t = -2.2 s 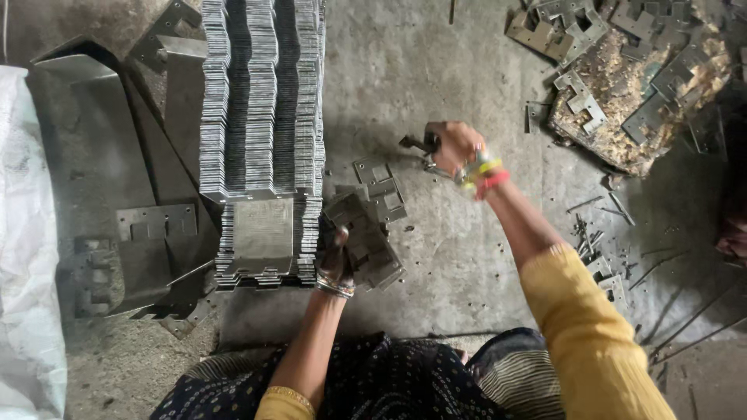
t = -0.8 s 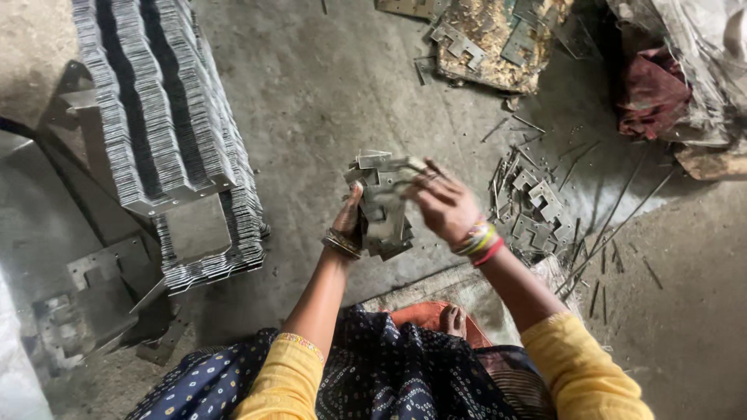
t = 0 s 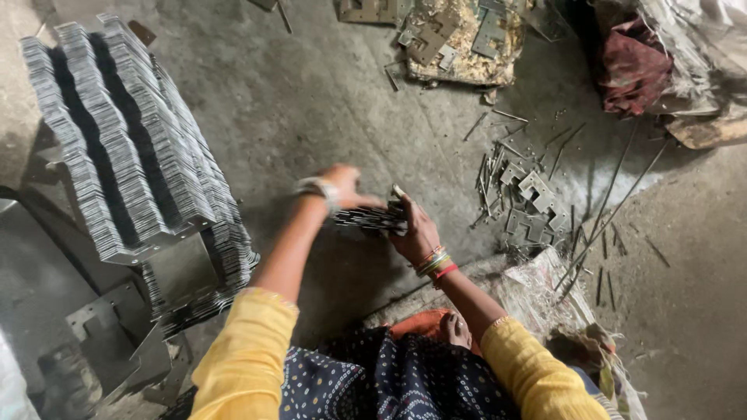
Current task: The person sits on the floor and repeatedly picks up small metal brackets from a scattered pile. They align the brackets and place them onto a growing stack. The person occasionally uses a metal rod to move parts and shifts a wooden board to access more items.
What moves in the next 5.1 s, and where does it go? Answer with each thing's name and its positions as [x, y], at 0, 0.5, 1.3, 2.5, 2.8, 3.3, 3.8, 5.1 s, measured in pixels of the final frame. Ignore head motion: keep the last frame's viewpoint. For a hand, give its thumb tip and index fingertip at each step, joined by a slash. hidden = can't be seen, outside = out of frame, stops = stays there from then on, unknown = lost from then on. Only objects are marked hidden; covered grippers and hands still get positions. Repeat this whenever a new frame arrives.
bunch of metal brackets: [371, 217] [366, 206] [368, 206] [368, 196] [368, 189] [141, 281] [174, 290] hidden
long metal rod tongs: [607, 210] [607, 210] [607, 210] [607, 210] hidden hidden hidden [621, 189]
left hand: [375, 205]/[354, 187] [312, 167]/[343, 156] [318, 167]/[336, 152] [351, 145]/[340, 135] [268, 173]/[251, 133] [73, 296]/[96, 264] [99, 265]/[112, 230] [321, 237]/[321, 202]
right hand: [388, 229]/[400, 190] [374, 223]/[401, 170] [378, 221]/[400, 165] [376, 214]/[375, 175] [366, 214]/[383, 184] [183, 294]/[155, 249] [131, 272]/[162, 204] [585, 236]/[595, 229]

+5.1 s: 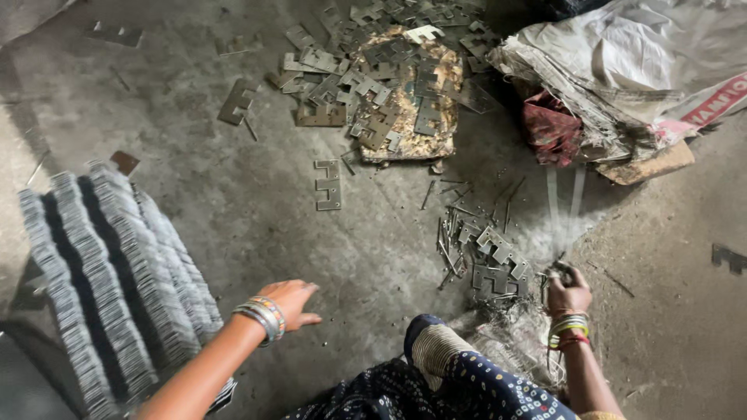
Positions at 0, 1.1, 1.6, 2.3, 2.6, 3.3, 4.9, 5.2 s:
long metal rod tongs: [565, 222] [481, 146] [484, 97] [476, 44] [469, 47] [431, 27] [438, 155] [438, 83]
worn wooden board: [406, 99] [400, 121] [378, 149] [358, 148] [356, 145] [359, 153] [329, 160] [248, 107]
left hand: [318, 319]/[313, 287] [370, 192]/[373, 190] [342, 238]/[353, 222] [392, 243]/[371, 212] [392, 244]/[369, 210] [403, 246]/[379, 212] [317, 184]/[297, 177] [252, 168]/[215, 160]
right hand: [552, 267]/[559, 259] [470, 215]/[478, 200] [473, 182]/[483, 165] [461, 76]/[483, 75] [448, 82]/[464, 73] [434, 66]/[437, 72] [439, 247]/[447, 225] [442, 161]/[450, 147]

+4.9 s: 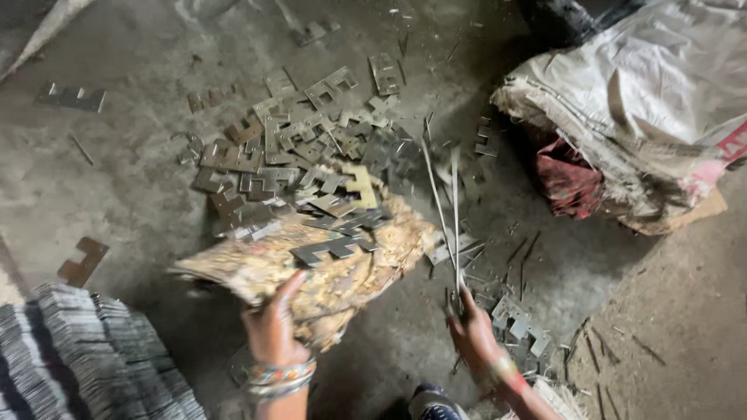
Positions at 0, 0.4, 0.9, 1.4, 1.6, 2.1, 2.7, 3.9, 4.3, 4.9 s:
long metal rod tongs: [446, 216] [444, 135] [384, 204] [362, 88] [351, 162] [419, 124] [380, 134] [455, 199] [503, 227] [570, 272]
worn wooden board: [309, 266] [179, 282] [130, 212] [94, 227] [79, 233] [55, 227] outside [357, 84] stops
left hand: [302, 278]/[282, 263] [205, 312]/[166, 294] [50, 311]/[34, 293] unknown
right hand: [452, 311]/[460, 284] [452, 211]/[461, 193] [422, 290]/[426, 262] [365, 130]/[369, 128] [370, 209]/[371, 197] [429, 192]/[435, 174] [414, 213]/[419, 183] [476, 283]/[485, 252] [512, 304]/[518, 281] [565, 345]/[574, 321]

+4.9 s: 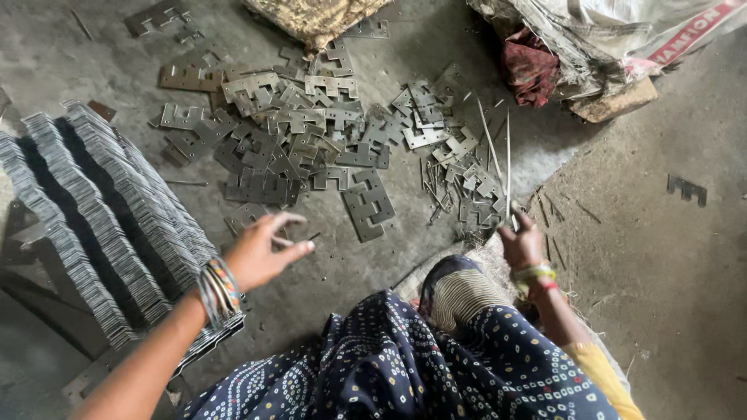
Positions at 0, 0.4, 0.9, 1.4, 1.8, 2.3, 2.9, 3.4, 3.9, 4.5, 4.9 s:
long metal rod tongs: [500, 163] [451, 203] [433, 165] [513, 168] [496, 149] stops
bunch of metal brackets: hidden hidden hidden [358, 252] [346, 264] [298, 258] [309, 259] [280, 268] [289, 262] [321, 264] [298, 277]
left hand: [309, 247]/[301, 221] [325, 276]/[319, 252] [355, 252]/[363, 237] [357, 246]/[361, 238] [343, 273]/[348, 270] [330, 262]/[297, 250] [308, 254]/[297, 245] [276, 279]/[277, 259] [275, 271]/[281, 253] [306, 270]/[310, 257] [269, 274]/[282, 255]
right hand: [494, 229]/[502, 213] [475, 256]/[475, 239] [460, 245]/[465, 221] [523, 229]/[531, 209] [467, 169]/[447, 157] [433, 151]/[430, 152] [350, 203]/[337, 167] [343, 202]/[336, 189] [332, 244]/[318, 225] [330, 254]/[331, 243] [316, 247]/[312, 225]

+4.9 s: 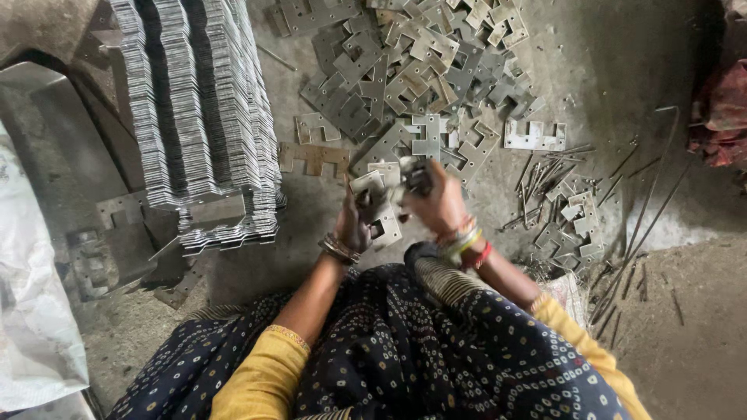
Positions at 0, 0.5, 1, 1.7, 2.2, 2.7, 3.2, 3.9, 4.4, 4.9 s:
bunch of metal brackets: [378, 205] [355, 200] [342, 210] [324, 206] [332, 193] [353, 210] [323, 222] [337, 231] [329, 226] [339, 222]
left hand: [357, 188]/[372, 173] [349, 190]/[349, 184] [333, 196]/[346, 190] [292, 191]/[322, 179] [286, 184]/[321, 169] [302, 179]/[328, 180] [300, 206]/[329, 199] [307, 211]/[320, 203] [288, 203]/[328, 192] [310, 203]/[322, 201]
right hand: [415, 190]/[425, 166] [442, 170]/[446, 154] [405, 168]/[384, 162] [355, 123]/[360, 94] [355, 186]/[343, 169] [342, 163]/[331, 146] [342, 137]/[325, 110] [323, 171]/[322, 138] [352, 189]/[331, 172] [325, 98]/[311, 86]

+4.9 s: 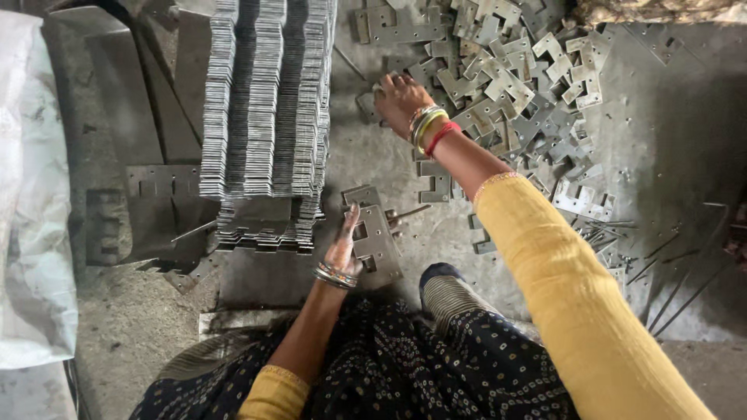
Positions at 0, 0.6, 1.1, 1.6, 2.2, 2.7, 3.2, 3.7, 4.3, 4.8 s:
bunch of metal brackets: [372, 233] [384, 221] [389, 211] [398, 217] [400, 218] [398, 219] [419, 213] [403, 218] [424, 223] [416, 224]
notched metal bracket: hidden hidden [523, 121] [505, 266] stops
left hand: [352, 209]/[356, 207] [377, 197]/[384, 198] [394, 209]/[393, 203] [396, 198]/[407, 198] [403, 207]/[411, 211] [399, 203]/[412, 205] [409, 186]/[424, 190] [394, 206]/[408, 204] [412, 184]/[442, 198] [404, 190]/[432, 209]
right hand: [392, 108]/[381, 92] [485, 108]/[491, 75] [524, 140]/[526, 118] [484, 163]/[485, 137] [482, 148]/[483, 117] [525, 183]/[515, 157] [511, 171]/[507, 158] [515, 143]/[525, 120] [532, 148]/[553, 114] [542, 145]/[537, 120]

